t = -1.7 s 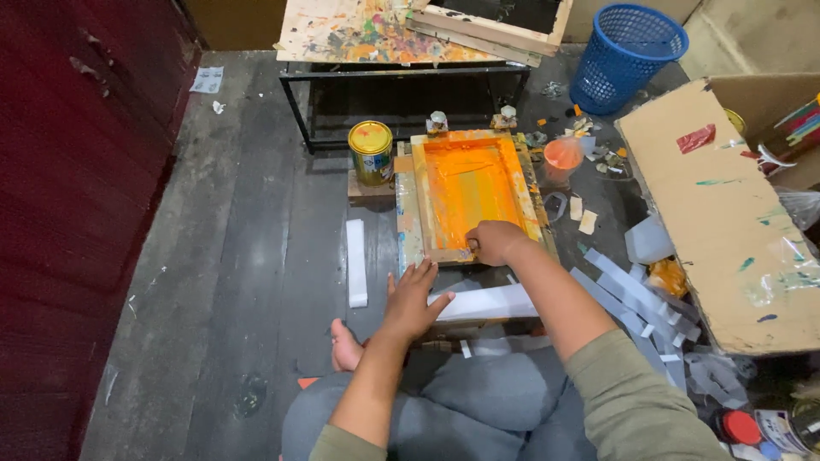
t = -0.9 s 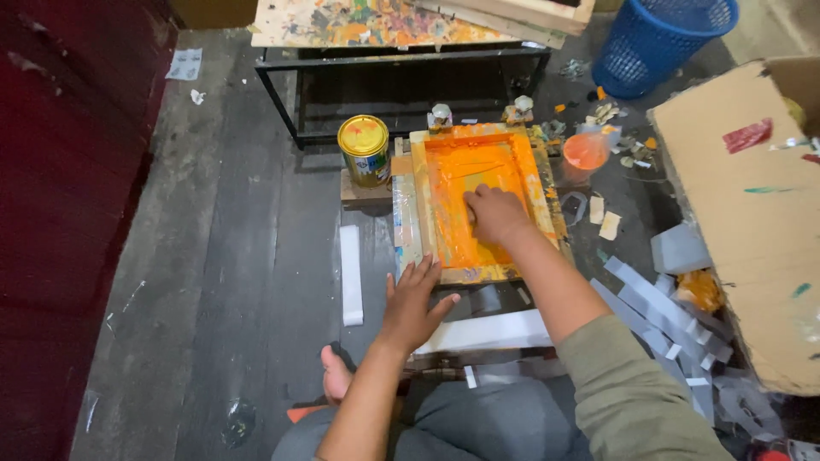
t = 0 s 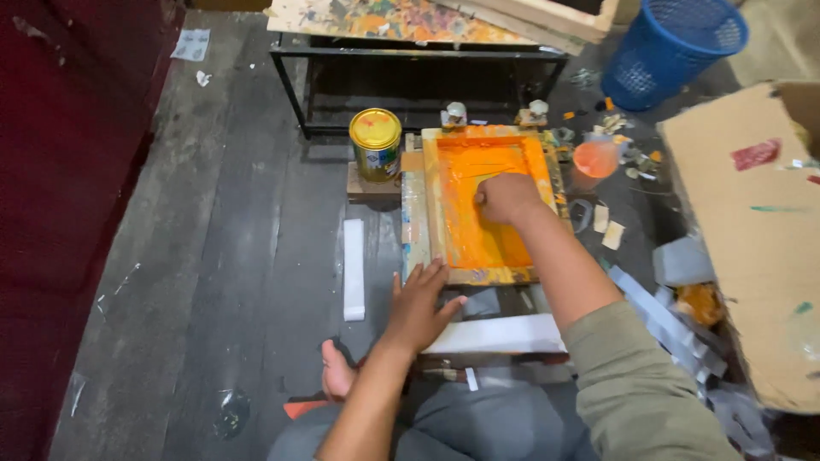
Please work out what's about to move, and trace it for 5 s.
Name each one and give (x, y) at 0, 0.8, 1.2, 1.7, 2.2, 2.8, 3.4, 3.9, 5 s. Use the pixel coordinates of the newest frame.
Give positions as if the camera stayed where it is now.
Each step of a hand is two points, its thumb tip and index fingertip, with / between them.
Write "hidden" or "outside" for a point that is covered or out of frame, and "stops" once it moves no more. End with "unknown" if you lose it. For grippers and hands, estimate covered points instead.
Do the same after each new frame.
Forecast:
small wooden squeegee: (482, 197) (490, 264) (487, 245) (477, 209) (487, 273) (489, 269) (484, 230) (493, 267) (486, 268)
left hand: (465, 300)/(448, 268) (459, 319)/(443, 285) (462, 303)/(446, 274) (466, 296)/(447, 265) (459, 315)/(444, 280) (466, 303)/(450, 274) (469, 304)/(451, 269) (465, 327)/(447, 289) (464, 309)/(446, 274)
right hand: (488, 203)/(481, 201) (493, 272)/(485, 267) (492, 246)/(485, 250) (482, 208)/(479, 201) (498, 290)/(483, 259) (494, 279)/(482, 267) (487, 246)/(481, 213) (507, 288)/(484, 252) (493, 280)/(487, 273)

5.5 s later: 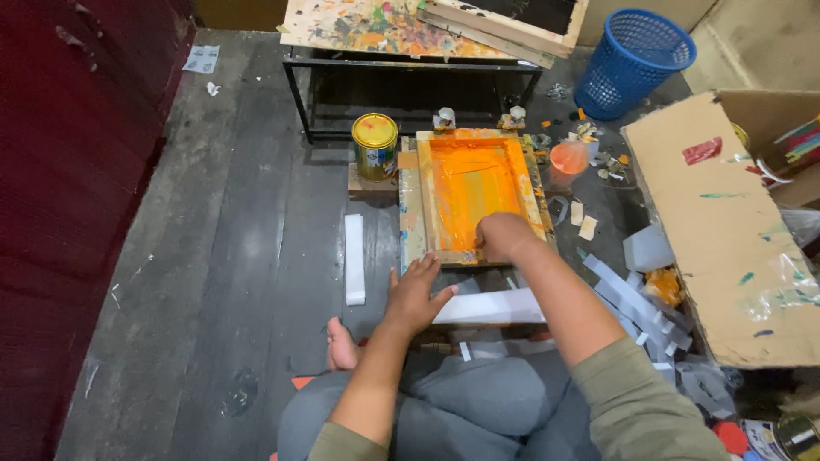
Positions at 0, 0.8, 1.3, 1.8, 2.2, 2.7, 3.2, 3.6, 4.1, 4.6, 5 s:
wooden screen-printing frame with orange ink: (479, 195) (479, 195) (479, 195) (479, 195) (481, 196) (493, 181) (492, 176) (491, 176) (490, 179) (492, 180) (490, 189)
small wooden squeegee: (480, 239) (490, 252) (537, 234) (536, 240) (535, 238) (558, 211) (556, 200) (556, 202) (554, 207) (554, 208) (546, 226)
translucent white ribbon strip: hidden hidden hidden hidden hidden (516, 250) (494, 248) (479, 250) (477, 254) (492, 255) (513, 288)
left hand: (456, 286)/(438, 261) (456, 279)/(441, 250) (434, 278)/(428, 261) (427, 278)/(425, 265) (431, 284)/(430, 270) (464, 281)/(452, 260) (491, 266)/(482, 249) (476, 286)/(469, 276) (469, 282)/(467, 267) (468, 281)/(467, 278) (439, 314)/(449, 304)
right hand: (487, 251)/(480, 242) (502, 261)/(480, 241) (539, 249)/(523, 227) (527, 275)/(530, 227) (521, 265)/(526, 217) (531, 237)/(545, 210) (528, 230)/(549, 203) (527, 234)/(548, 205) (527, 236)/(547, 208) (528, 237)/(547, 209) (524, 255)/(532, 220)

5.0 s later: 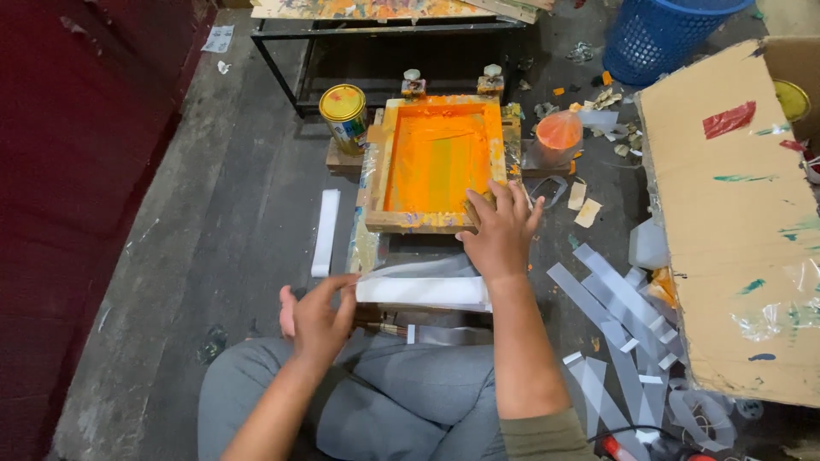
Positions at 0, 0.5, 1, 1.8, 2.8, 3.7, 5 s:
small wooden squeegee: (487, 205) (483, 223) (491, 230) stops
translucent white ribbon strip: (416, 268) (392, 289) (369, 311) (379, 301) (374, 303) (371, 304) (419, 323)
left hand: (347, 288)/(357, 279) (319, 299)/(319, 287) (318, 306)/(319, 294) (325, 300)/(326, 287) (302, 315)/(318, 290) (303, 305)/(320, 283) (361, 330)/(373, 315)
right hand: (462, 235)/(468, 197) (455, 236)/(458, 212) (424, 316)/(426, 283) (443, 294)/(446, 279) (460, 306)/(450, 280) (422, 306)/(430, 272) (388, 318)/(383, 301)

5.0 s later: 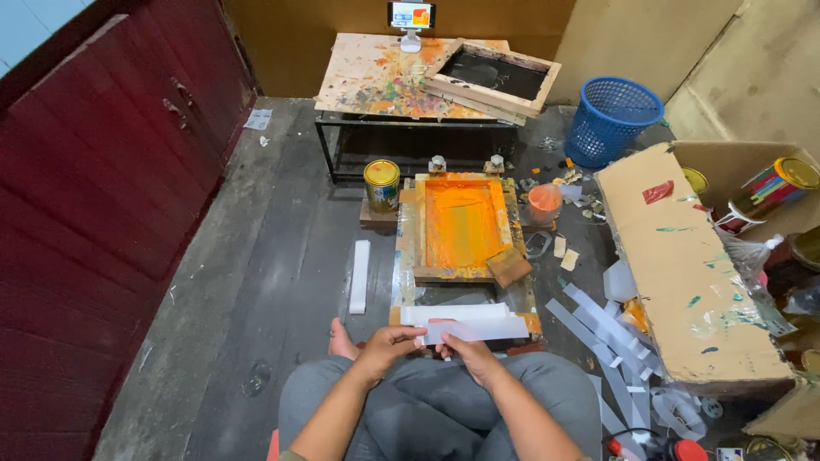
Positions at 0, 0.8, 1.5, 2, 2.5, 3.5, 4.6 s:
translucent white ribbon strip: (471, 330) (462, 322) (437, 315) (422, 312) (401, 315) (392, 322) (421, 316)
left hand: (422, 341)/(427, 331) (415, 328)/(421, 330) (393, 316)/(387, 314) (381, 308)/(370, 299) (409, 311)/(406, 320) (406, 315)/(403, 314) (380, 310)/(380, 306)
right hand: (441, 332)/(431, 322) (454, 321)/(445, 313) (472, 311)/(466, 302) (472, 313)/(467, 300) (449, 328)/(442, 311) (441, 337)/(436, 321) (468, 319)/(463, 311)

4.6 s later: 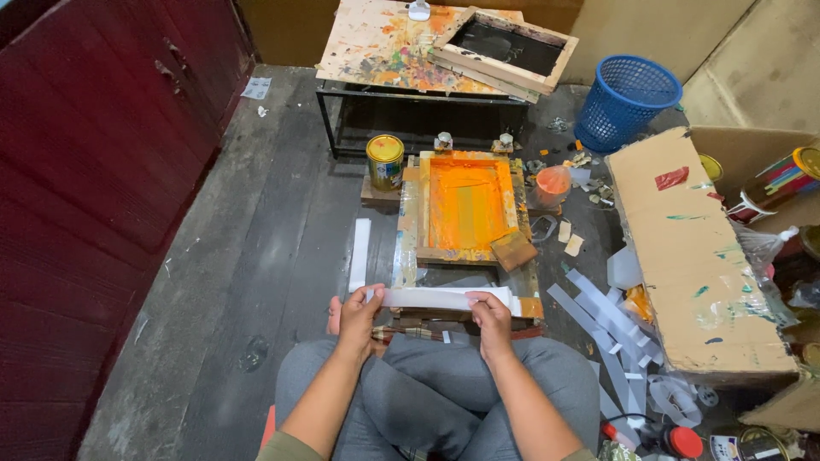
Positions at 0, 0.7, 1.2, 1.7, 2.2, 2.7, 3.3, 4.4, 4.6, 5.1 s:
translucent white ribbon strip: (424, 298) (426, 295) (427, 292) (432, 295) (434, 296) (436, 300) (460, 312) (428, 295) (420, 292) (388, 310)
left hand: (382, 291)/(382, 287) (382, 291)/(378, 288) (384, 291)/(383, 288) (386, 292)/(383, 287) (388, 296)/(384, 289) (392, 297)/(387, 291) (412, 316)/(408, 307) (381, 294)/(369, 291) (385, 291)/(385, 277) (419, 303)/(418, 301)
right hand: (472, 302)/(467, 294) (473, 301)/(469, 292) (476, 300)/(472, 293) (476, 305)/(477, 293) (478, 303)/(484, 274) (467, 305)/(461, 283) (445, 315)/(438, 300) (477, 292)/(472, 280) (470, 296)/(463, 281) (440, 317)/(427, 301)

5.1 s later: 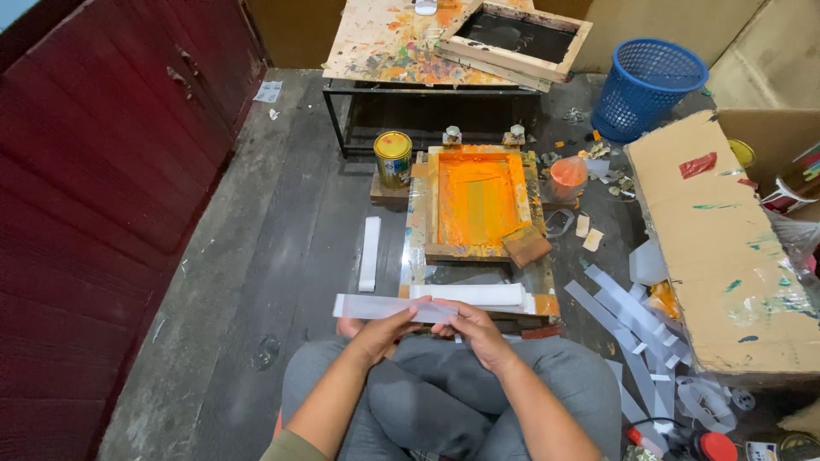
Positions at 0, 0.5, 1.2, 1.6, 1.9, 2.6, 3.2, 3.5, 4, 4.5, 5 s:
translucent white ribbon strip: (396, 309) (404, 305) (432, 297) (438, 295) (442, 294) (444, 294) (445, 295) (444, 296) (440, 299) (401, 258) (376, 242)
left hand: (426, 300)/(427, 299) (420, 294)/(416, 299) (400, 292)/(401, 293) (394, 288)/(403, 292) (394, 288)/(400, 287) (396, 290)/(396, 285) (397, 292)/(395, 284) (396, 297)/(393, 287) (393, 306)/(389, 295) (365, 274)/(371, 272) (370, 282)/(374, 276)
right hand: (449, 316)/(436, 299) (458, 311)/(445, 296) (486, 300)/(475, 284) (492, 300)/(484, 283) (498, 298)/(490, 281) (498, 296)/(493, 282) (496, 293)/(495, 281) (496, 294)/(497, 284) (488, 297)/(487, 288) (432, 242)/(430, 235) (383, 215)/(378, 209)

